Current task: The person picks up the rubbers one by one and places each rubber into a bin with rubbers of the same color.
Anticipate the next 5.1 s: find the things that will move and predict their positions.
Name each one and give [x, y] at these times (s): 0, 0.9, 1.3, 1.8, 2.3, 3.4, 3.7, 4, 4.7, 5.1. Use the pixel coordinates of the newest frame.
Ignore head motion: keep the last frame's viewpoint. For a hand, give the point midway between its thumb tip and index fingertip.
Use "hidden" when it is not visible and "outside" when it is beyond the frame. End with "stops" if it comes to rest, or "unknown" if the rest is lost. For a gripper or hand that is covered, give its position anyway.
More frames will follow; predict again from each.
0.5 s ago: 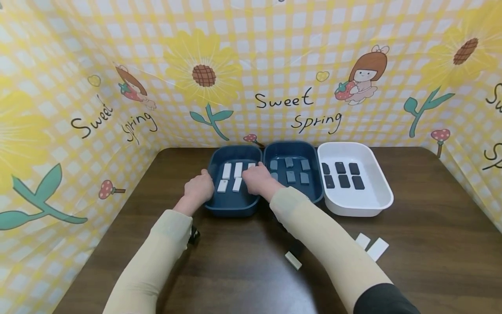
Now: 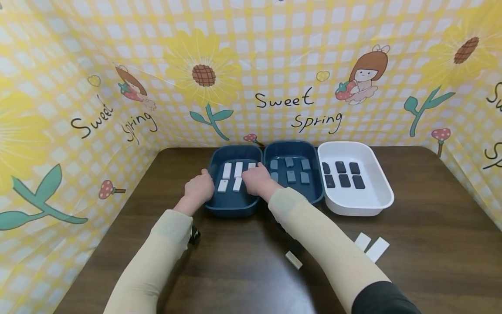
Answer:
black rubber: [298, 247] [298, 247] [298, 247] [298, 247] [298, 247] [296, 247] [307, 234] [320, 227] [358, 189] [373, 183]
left hand: [199, 174] [200, 174] [199, 173] [198, 174] [199, 175] [199, 174] [199, 174] [200, 174] [232, 154] [280, 165]
right hand: [239, 183] [237, 176] [254, 165] [281, 192] [292, 235] [287, 244] [297, 233] [309, 227] [346, 192] [361, 185]

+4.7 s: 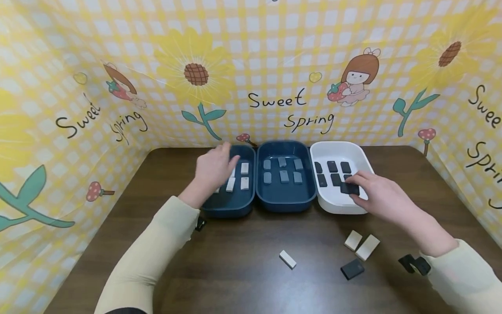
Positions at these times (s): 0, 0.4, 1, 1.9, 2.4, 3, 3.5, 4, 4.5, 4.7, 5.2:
black rubber: [350, 188] [364, 182] [346, 185] [328, 191] stops
left hand: [226, 154] [273, 165] [308, 185] [312, 190] stops
right hand: [339, 191] [353, 184] [334, 189] [320, 196] [319, 196] [336, 191] [350, 202] [348, 231] [341, 267] stops

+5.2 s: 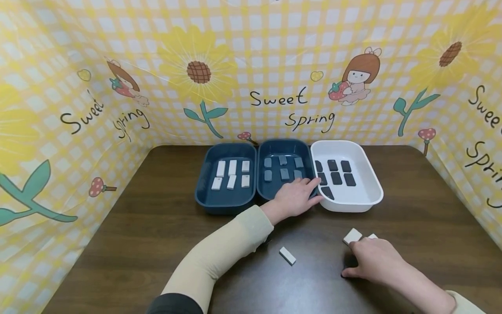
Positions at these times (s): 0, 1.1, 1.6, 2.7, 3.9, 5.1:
black rubber: hidden [373, 203] [364, 184] [341, 192] stops
right hand: [339, 265] [358, 207] [351, 186] [329, 195] [332, 192] [341, 235]

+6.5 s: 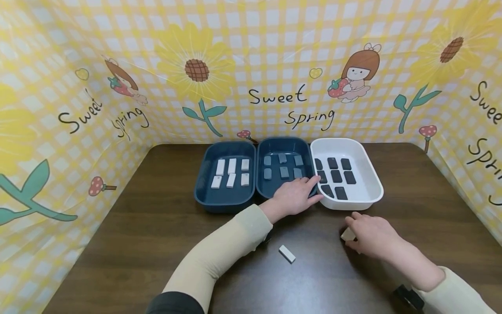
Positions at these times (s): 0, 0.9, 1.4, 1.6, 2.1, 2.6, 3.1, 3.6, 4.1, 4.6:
wide white rubber: [348, 234] [339, 220] [330, 212] [328, 209] [312, 199] [295, 185] [271, 180] [245, 182] [229, 193] [222, 196]
left hand: [313, 186] [283, 184] [228, 167] [213, 164] [197, 165] [194, 168] stops
right hand: [338, 236] [326, 221] [317, 214] [314, 212] [300, 201] [283, 187] [260, 181] [234, 183] [219, 192] [215, 197]

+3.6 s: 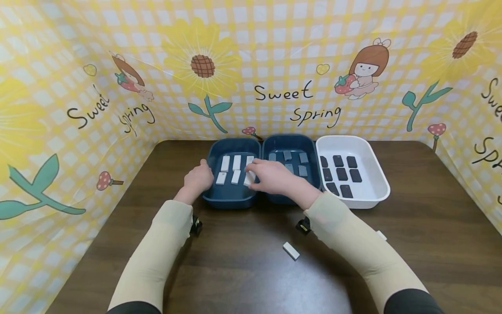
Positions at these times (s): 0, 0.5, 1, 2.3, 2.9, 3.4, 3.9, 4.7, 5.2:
wide white rubber: [249, 179] [234, 190] [227, 193] [220, 194] stops
narrow white rubber: [291, 250] [291, 250] [291, 250] [291, 250] [291, 250] [291, 250] [291, 250] [290, 251] [284, 234]
right hand: [238, 180] [223, 188] [220, 193] [224, 190] [238, 192] [263, 215] [279, 252] [279, 250] [273, 235]

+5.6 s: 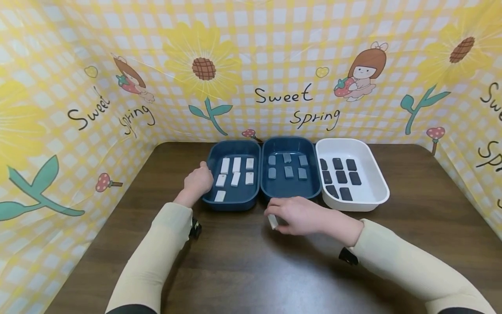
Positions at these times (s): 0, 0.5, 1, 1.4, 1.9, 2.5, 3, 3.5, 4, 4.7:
narrow white rubber: [273, 221] [256, 196] [243, 187] [236, 189] [235, 193] [235, 196] stops
right hand: [261, 222] [245, 198] [232, 189] [226, 190] [223, 193] [224, 194] [223, 194] [223, 190] [235, 184] [293, 201]

